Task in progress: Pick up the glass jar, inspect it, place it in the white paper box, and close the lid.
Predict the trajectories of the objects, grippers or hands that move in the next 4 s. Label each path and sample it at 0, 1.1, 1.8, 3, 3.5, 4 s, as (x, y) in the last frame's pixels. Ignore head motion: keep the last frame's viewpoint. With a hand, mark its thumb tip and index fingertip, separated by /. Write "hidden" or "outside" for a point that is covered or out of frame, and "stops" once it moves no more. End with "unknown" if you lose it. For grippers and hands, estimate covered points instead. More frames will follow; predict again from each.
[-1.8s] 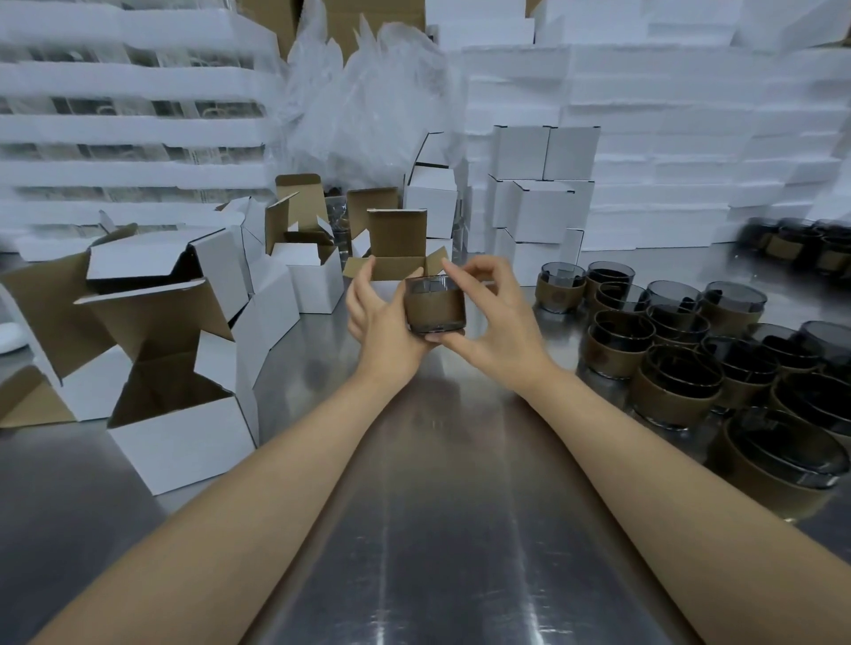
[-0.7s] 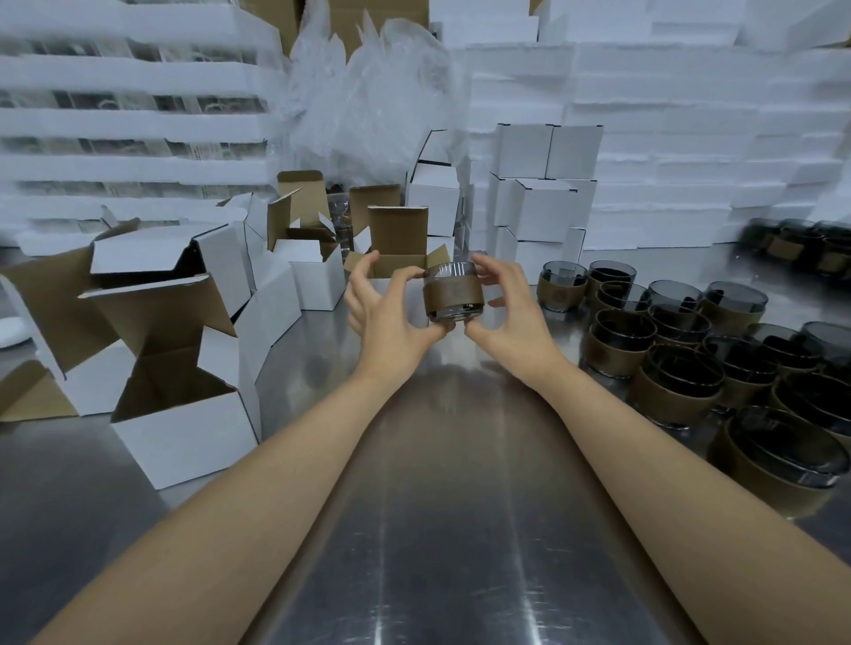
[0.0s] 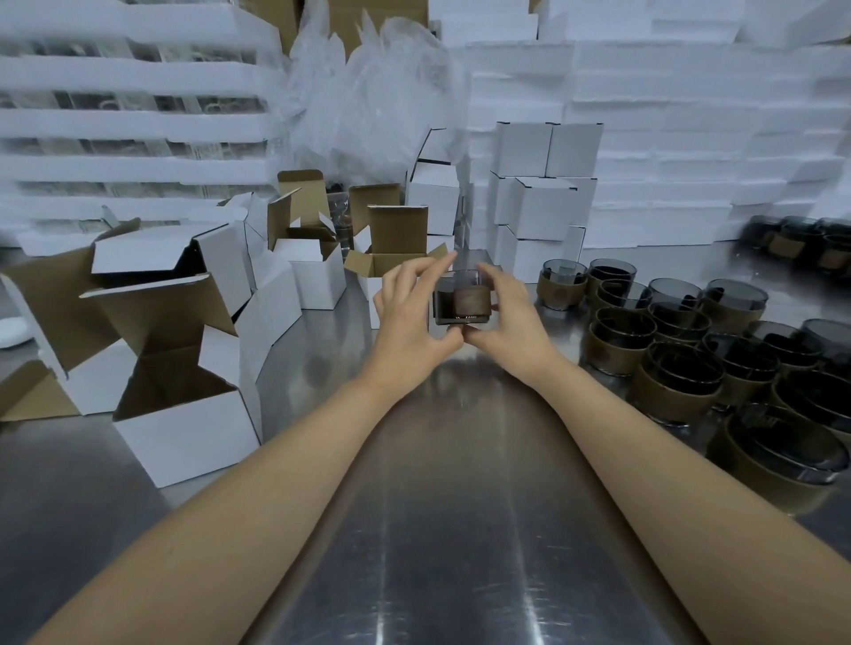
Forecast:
left hand: (460, 324)/(452, 252) (456, 319)/(443, 258) (451, 323)/(440, 263) (452, 327)/(443, 267) (457, 318)/(436, 262) (454, 288)/(439, 246)
right hand: (456, 329)/(467, 273) (477, 319)/(470, 253) (475, 325)/(463, 274) (478, 325)/(462, 277) (453, 319)/(481, 277) (461, 298)/(488, 289)

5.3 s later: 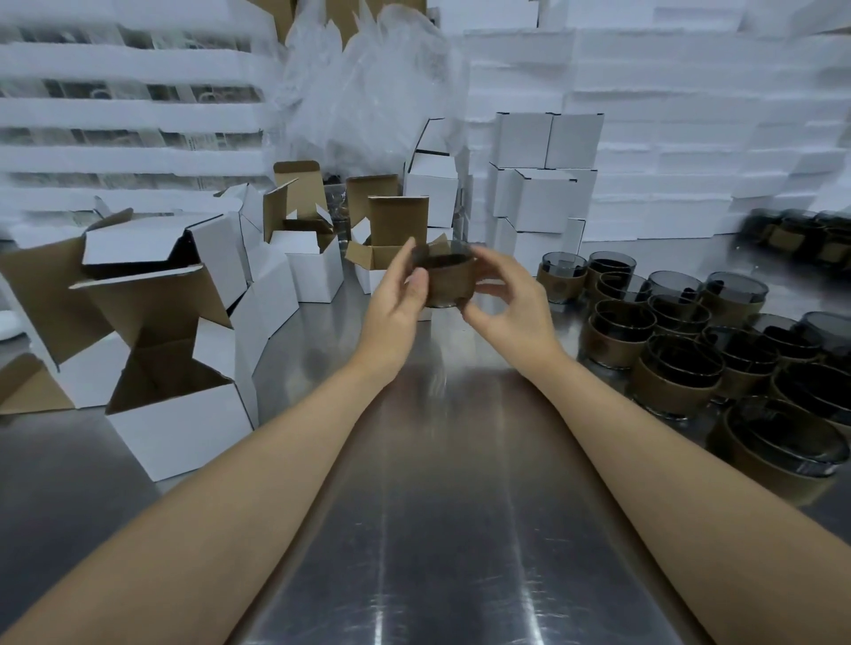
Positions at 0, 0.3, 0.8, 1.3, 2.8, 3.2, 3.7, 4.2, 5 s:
smoky glass jar with brown sleeve: (444, 274) (435, 278) (446, 275) (452, 250) hidden hidden hidden hidden hidden
white paper box: (392, 274) (392, 274) (403, 274) (443, 298) (448, 309) (451, 311) (465, 316) (448, 311) (465, 274)
left hand: (424, 268)/(417, 241) (391, 264)/(428, 267) (399, 287)/(404, 263) (449, 289)/(422, 246) (429, 275)/(446, 280) (433, 280)/(436, 259) (439, 265)/(433, 246) (426, 282)/(438, 268) (422, 313)/(428, 295)
right hand: (459, 298)/(466, 249) (434, 303)/(457, 255) (432, 305)/(459, 242) (450, 286)/(475, 228) (464, 277)/(453, 276) (472, 277)/(465, 263) (482, 266)/(490, 251) (469, 284)/(449, 272) (446, 319)/(435, 300)

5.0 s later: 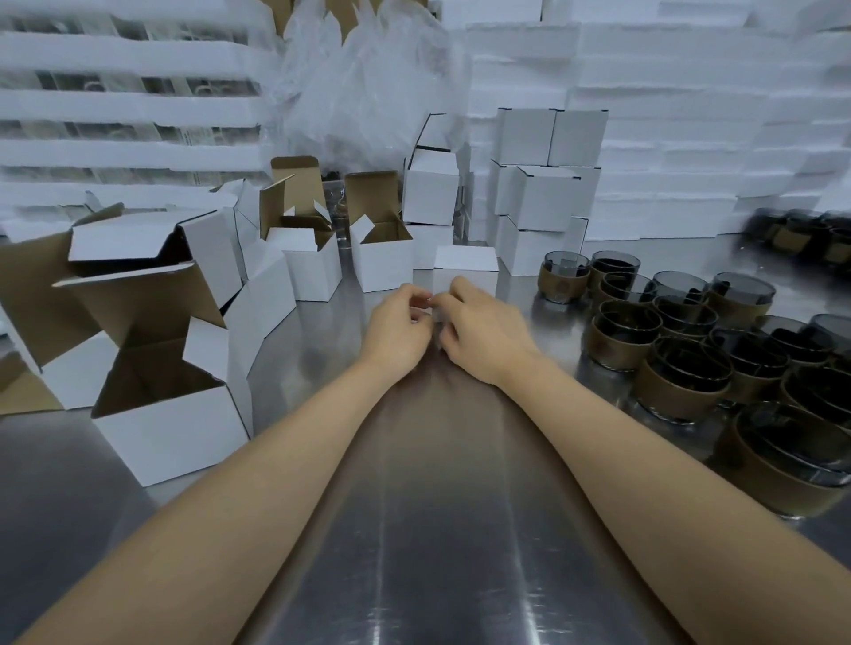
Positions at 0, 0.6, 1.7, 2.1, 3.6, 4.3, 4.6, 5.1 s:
white paper box: (465, 273) (475, 246) (464, 244) (470, 233) stops
white paper box: (431, 188) (431, 188) (431, 188) (431, 188) (393, 228) (450, 298) (446, 302) (426, 292)
left hand: (421, 313)/(428, 294) (426, 314)/(438, 305) (432, 315)/(448, 313) (432, 318)/(448, 316) (441, 293)/(369, 240) (470, 306)/(412, 228) (461, 305)/(408, 270) (432, 299)/(382, 261)
right hand: (446, 319)/(435, 299) (476, 284)/(483, 281) (453, 277)/(459, 247) (461, 278)/(457, 252) (416, 213)/(415, 201) (469, 284)/(470, 256) (455, 287)/(485, 252) (521, 312)/(530, 270)

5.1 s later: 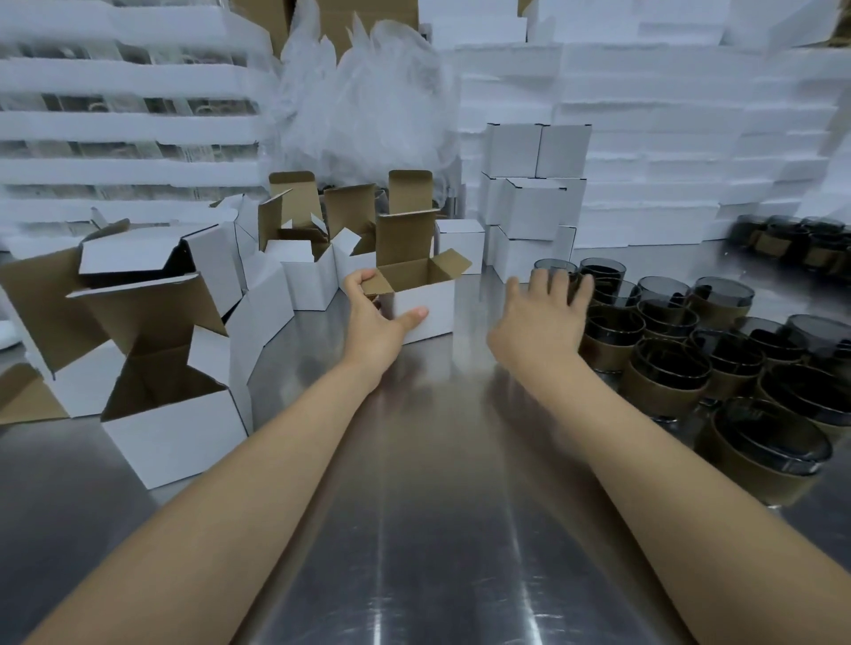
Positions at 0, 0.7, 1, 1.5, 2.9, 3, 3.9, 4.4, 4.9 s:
white paper box: (416, 298) (398, 278) stops
smoky glass jar with brown sleeve: (610, 338) (575, 330) (456, 322) (447, 301) (434, 292) (437, 289) (445, 289) (451, 295) (447, 288)
left hand: (425, 306)/(377, 271) (391, 313)/(344, 258) (423, 329)/(436, 310) (448, 327)/(430, 276) (443, 329)/(438, 291) (447, 322)/(432, 285) (445, 319)/(427, 259) (435, 327)/(440, 263) (437, 324)/(430, 258)
right hand: (512, 318)/(519, 277) (505, 340)/(490, 281) (470, 326)/(437, 265) (439, 325)/(471, 264) (437, 322)/(459, 260) (442, 319)/(461, 264) (448, 319)/(459, 269) (447, 326)/(455, 289) (431, 323)/(459, 265)

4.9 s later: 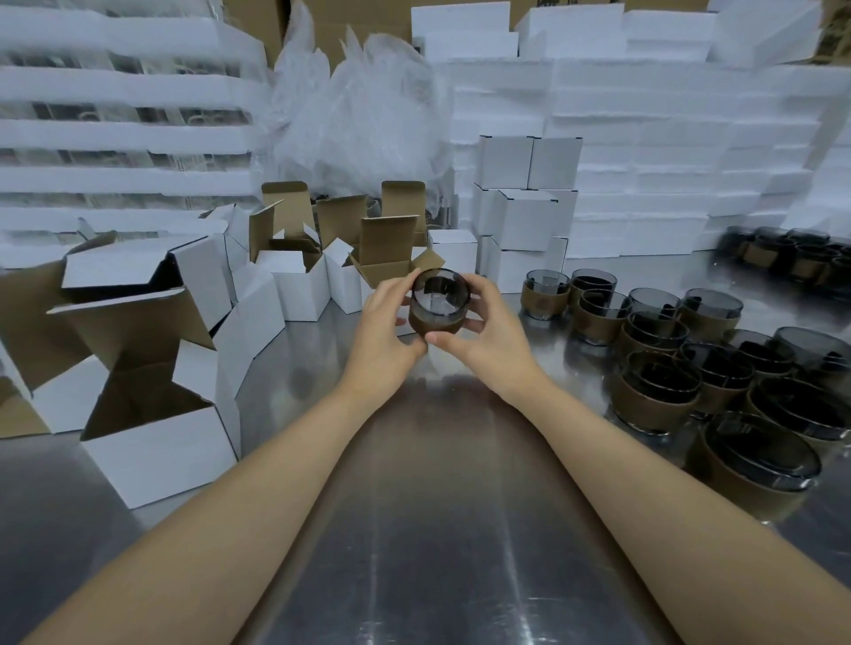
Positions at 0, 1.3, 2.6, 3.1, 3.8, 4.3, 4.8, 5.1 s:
white paper box: (388, 279) (388, 279) (444, 323) (446, 332) (447, 334) (447, 331) (439, 331) (442, 317)
smoky glass jar with brown sleeve: (439, 301) (441, 288) (451, 272) hidden hidden hidden hidden hidden
left hand: (429, 336)/(422, 269) (439, 299)/(431, 278) (434, 310)/(431, 310) (423, 299)/(422, 298) (428, 300)/(434, 314) (447, 312)/(433, 279) (418, 304)/(426, 303) (416, 317)/(419, 280)
right hand: (423, 335)/(450, 277) (474, 287)/(430, 315) (475, 271)/(464, 273) (462, 293)/(448, 283) (467, 300)/(470, 258) (462, 290)/(457, 278) (450, 309)/(435, 305) (460, 312)/(459, 286)

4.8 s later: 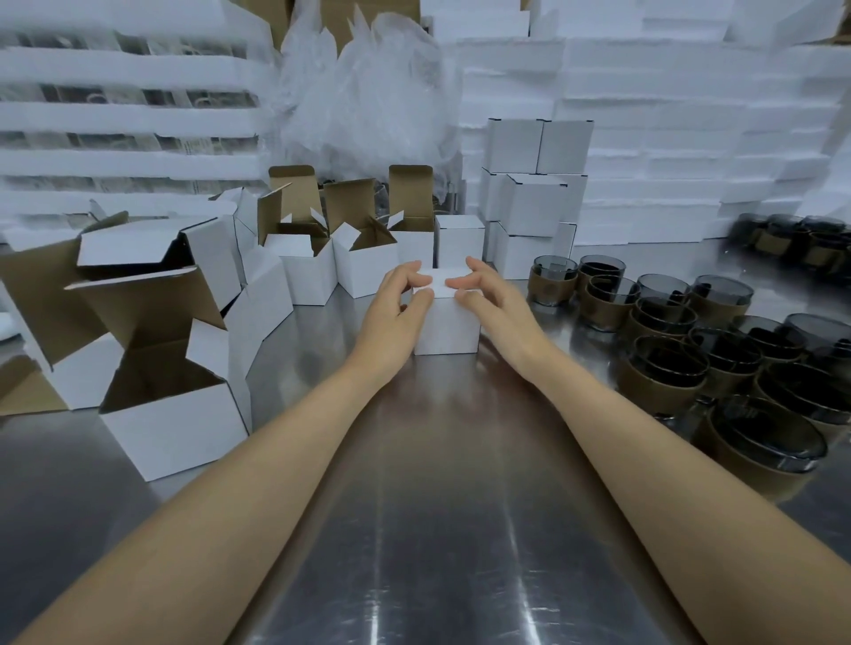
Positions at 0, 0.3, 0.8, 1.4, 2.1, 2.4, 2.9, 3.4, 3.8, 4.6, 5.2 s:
white paper box: (447, 314) (449, 301) (473, 273) (471, 256) (479, 253) stops
white paper box: (366, 261) (366, 261) (366, 261) (366, 261) (356, 259) (387, 248) (429, 298) (439, 297) (425, 291) (406, 274) (406, 274)
smoky glass jar with brown sleeve: (552, 281) (552, 281) (552, 281) (552, 281) (552, 281) (552, 281) (552, 281) (552, 281) (553, 280) (471, 316) (458, 297)
left hand: (426, 288)/(434, 286) (424, 301)/(426, 264) (410, 331)/(441, 319) (412, 325)/(425, 302) (393, 300)/(355, 272) (405, 274)/(360, 263) (405, 273)/(373, 250) (440, 284)/(402, 255) (427, 289)/(366, 255) (436, 330)/(450, 276) (461, 325)/(454, 266)
right hand: (458, 292)/(443, 288) (468, 296)/(467, 270) (495, 299)/(471, 251) (474, 287)/(453, 239) (405, 263)/(396, 250) (417, 283)/(416, 252) (474, 310)/(461, 250) (479, 321)/(473, 285) (518, 315)/(544, 261) (459, 281)/(463, 297) (493, 255)/(466, 260)

